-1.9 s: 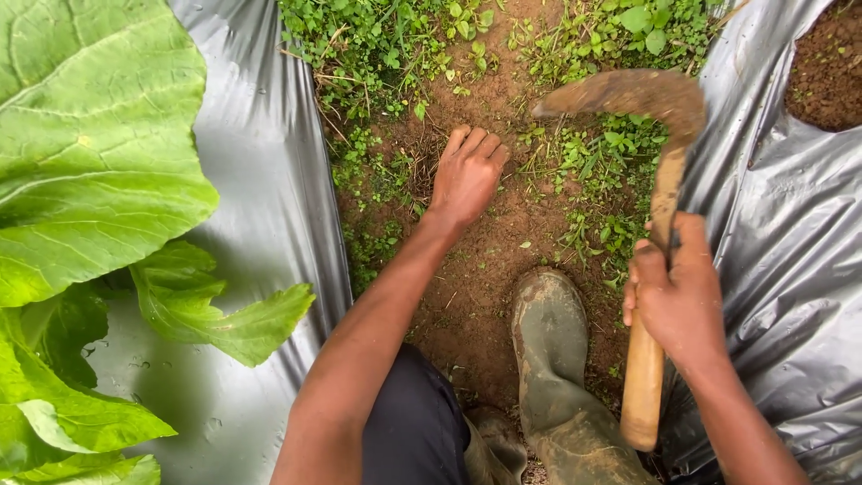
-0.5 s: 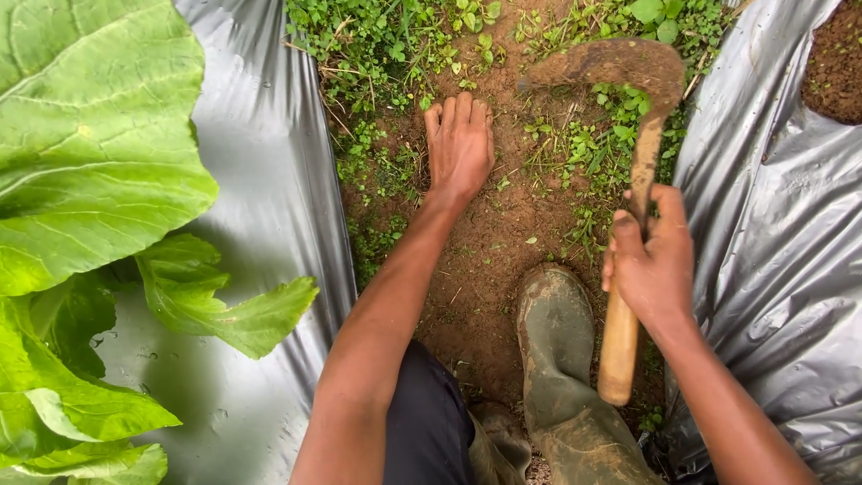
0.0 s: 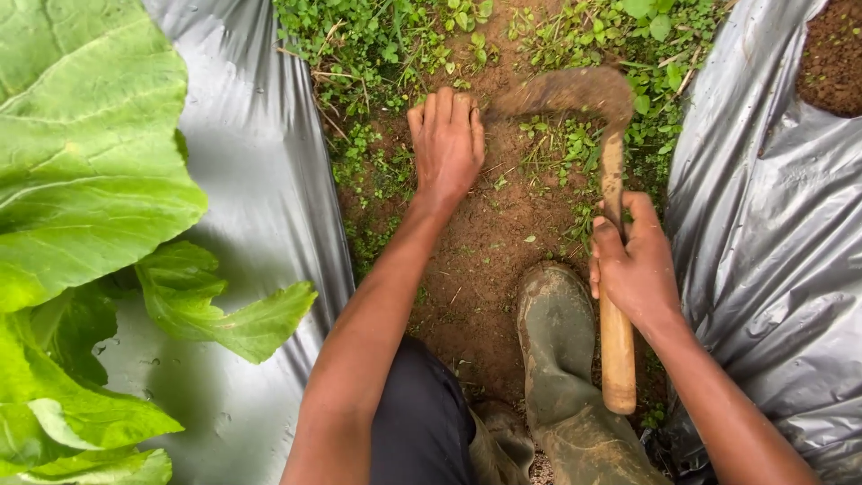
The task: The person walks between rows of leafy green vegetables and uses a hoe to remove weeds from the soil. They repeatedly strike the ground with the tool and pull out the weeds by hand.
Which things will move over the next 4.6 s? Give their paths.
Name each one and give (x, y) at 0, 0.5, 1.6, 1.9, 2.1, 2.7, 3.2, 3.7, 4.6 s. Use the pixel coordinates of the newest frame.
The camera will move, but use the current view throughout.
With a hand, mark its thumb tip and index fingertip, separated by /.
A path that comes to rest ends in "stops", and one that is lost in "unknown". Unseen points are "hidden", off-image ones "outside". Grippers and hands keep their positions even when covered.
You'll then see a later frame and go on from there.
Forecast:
curved hand hoe with wooden handle: (612, 182) (663, 155) (688, 169) (675, 172) (681, 169) (677, 180) (671, 188) (696, 172) (583, 119)
left hand: (468, 118)/(473, 118) (515, 120)/(506, 107) (482, 141)/(489, 142) (494, 171)/(486, 176) (506, 158)/(505, 131) (474, 136)/(501, 121) (489, 125)/(490, 115) (459, 154)/(455, 152) (436, 153)/(430, 118)
right hand: (604, 222)/(600, 208) (635, 208)/(641, 188) (662, 220)/(669, 206) (649, 217)/(656, 207) (654, 216)/(662, 207) (651, 227)/(656, 213) (651, 231)/(651, 214) (668, 222)/(674, 205) (561, 159)/(555, 148)

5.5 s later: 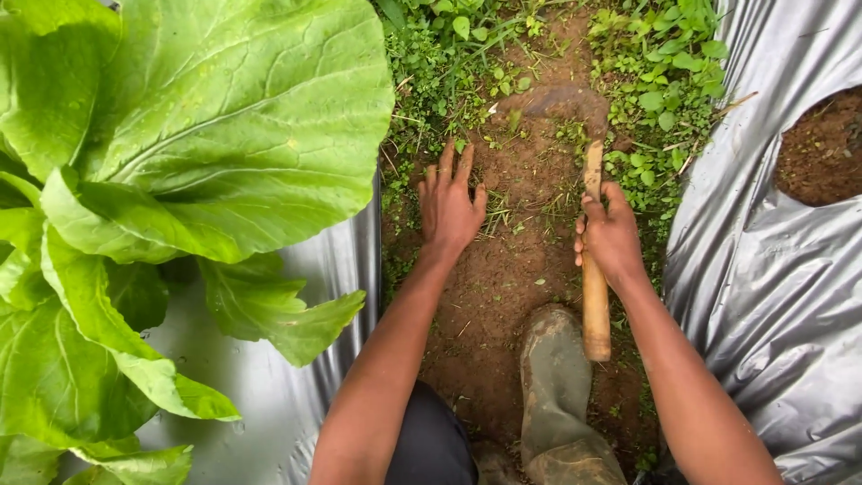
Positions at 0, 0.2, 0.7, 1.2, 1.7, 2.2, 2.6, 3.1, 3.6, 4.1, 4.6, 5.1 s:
curved hand hoe with wooden handle: (593, 186) (593, 191) (590, 184) (592, 203) (632, 189) (593, 227) (620, 206) (572, 157) (588, 138) (575, 136) (584, 141) (573, 134)
left hand: (475, 188)/(468, 147) (476, 186)/(466, 144) (485, 192)/(471, 146) (482, 188)/(470, 146) (506, 200)/(499, 169) (509, 186)/(501, 153) (507, 201)/(496, 175) (488, 202)/(482, 163) (489, 195)/(469, 148) (491, 185)/(470, 140) (500, 178)/(471, 137) (493, 179)/(472, 146)
right hand: (589, 200)/(577, 198) (592, 204)/(587, 199) (591, 198)/(581, 196) (590, 217)/(579, 214) (614, 218)/(605, 210) (592, 238)/(586, 236) (610, 231)/(606, 226) (575, 168)/(569, 163) (581, 155)/(581, 152) (572, 157)/(574, 153) (578, 160)/(580, 155) (569, 156)/(570, 155)

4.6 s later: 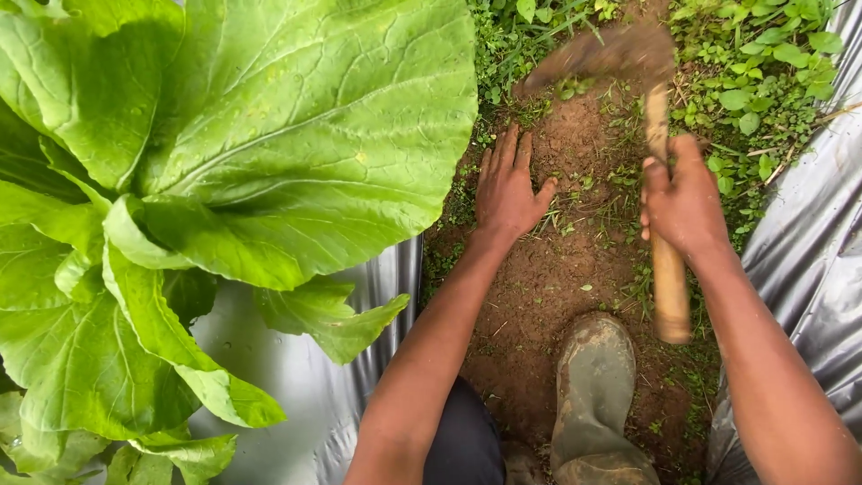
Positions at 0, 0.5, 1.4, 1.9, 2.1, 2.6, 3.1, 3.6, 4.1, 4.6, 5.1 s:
curved hand hoe with wooden handle: (657, 145) (645, 137) (664, 161) (657, 154) (659, 158) (645, 169) (695, 183) (672, 147) (673, 138) (669, 163) (664, 184)
left hand: (553, 178)/(525, 132) (546, 179)/(525, 142) (554, 189)/(534, 148) (556, 182)/(534, 146) (548, 181)/(530, 147) (550, 179)/(524, 137) (567, 190)/(549, 154) (564, 183)/(549, 155) stops
right hand: (648, 167)/(650, 160) (638, 161)/(638, 160) (657, 179)/(659, 175) (649, 177)/(652, 176) (653, 181)/(655, 177) (643, 191)/(643, 191) (677, 201)/(679, 195) (661, 167)/(656, 158) (661, 158)/(655, 151) (661, 177)/(657, 171) (661, 206)/(658, 199)

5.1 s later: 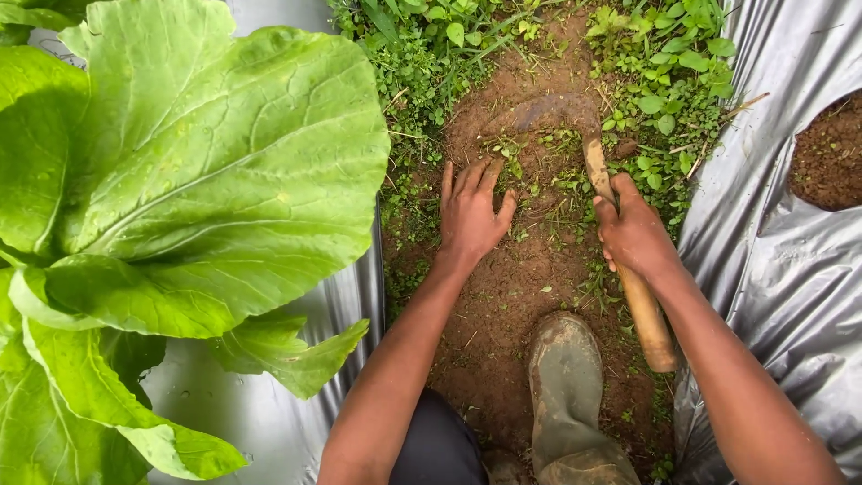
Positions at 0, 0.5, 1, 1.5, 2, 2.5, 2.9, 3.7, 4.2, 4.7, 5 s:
curved hand hoe with wooden handle: (601, 185) (615, 214) (612, 157) (602, 181) (607, 202) (651, 221) (858, 277) (844, 338) (708, 147) (634, 157) (606, 139)
left hand: (509, 193)/(499, 163) (533, 189)/(508, 163) (522, 195)/(503, 181) (518, 191)/(502, 173) (518, 186)/(507, 157) (531, 218)/(519, 200) (531, 247)/(519, 218) (606, 293)/(604, 271) (623, 273)/(605, 247) (538, 215)/(533, 202) (548, 182)/(534, 172)
right hand: (601, 206)/(598, 199) (610, 229)/(610, 228) (603, 180)/(598, 170) (600, 196)/(597, 189) (603, 218)/(603, 210) (654, 248)/(652, 234) (811, 308)/(848, 287) (812, 378)/(831, 330) (689, 173)/(690, 154) (613, 176)/(624, 162) (602, 144)/(605, 131)

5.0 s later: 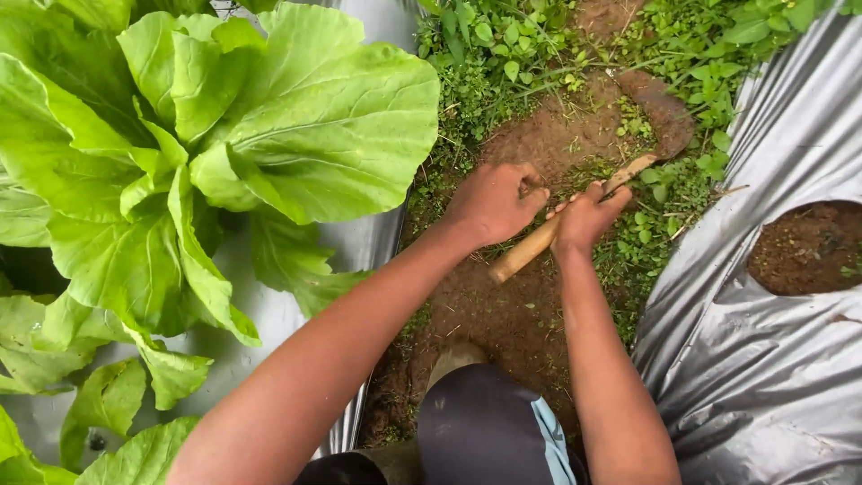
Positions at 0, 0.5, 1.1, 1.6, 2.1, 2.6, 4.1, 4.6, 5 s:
curved hand hoe with wooden handle: (610, 183) (632, 160) (625, 140) (742, 79) (841, 93) outside (696, 90) (645, 166) (638, 177)
left hand: (543, 197)/(538, 189) (573, 185)/(560, 185) (567, 153)/(568, 142) (583, 134)/(586, 110) (561, 109)/(588, 88) (570, 119)/(574, 112) (552, 131)/(550, 128) (534, 127)/(530, 113) (545, 138)/(550, 108)
right hand: (604, 186)/(611, 177) (613, 174)/(614, 169) (615, 156)/(615, 148) (719, 94)/(721, 84) (800, 111)/(817, 100) (821, 119)/(835, 111) (668, 124)/(673, 106) (640, 166)/(631, 164) (629, 180)/(618, 184)

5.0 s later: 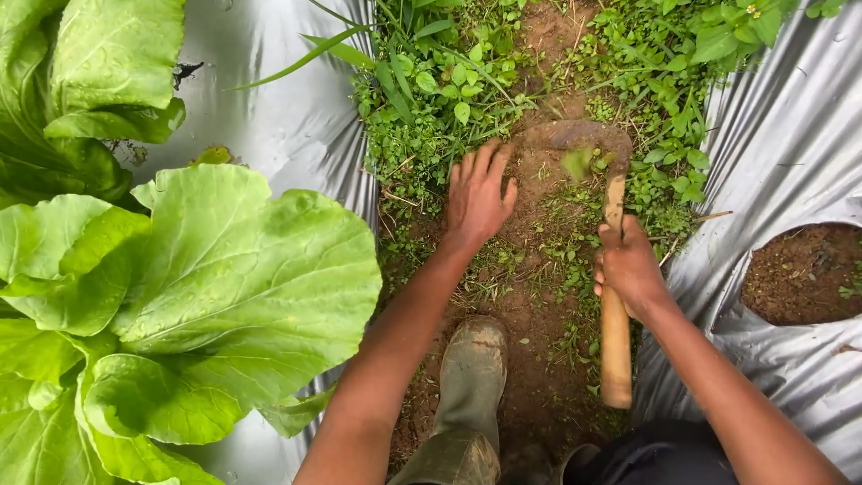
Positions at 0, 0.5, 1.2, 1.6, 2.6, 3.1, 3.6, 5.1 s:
curved hand hoe with wooden handle: (614, 220) (637, 205) (634, 202) (645, 188) (612, 225) (611, 173) (588, 180) (574, 212)
left hand: (511, 180)/(511, 149) (512, 188)/(513, 159) (510, 190)/(511, 161) (510, 193)/(511, 164) (517, 209)/(511, 177) (502, 209)/(495, 191) (501, 203)/(495, 186) (509, 197)/(514, 159)
right hand: (605, 226)/(593, 225) (625, 219)/(618, 219) (625, 219)/(618, 213) (631, 208)/(622, 206) (606, 237)/(599, 228) (596, 190)/(588, 182) (583, 193)/(575, 191) (571, 222)/(567, 221)

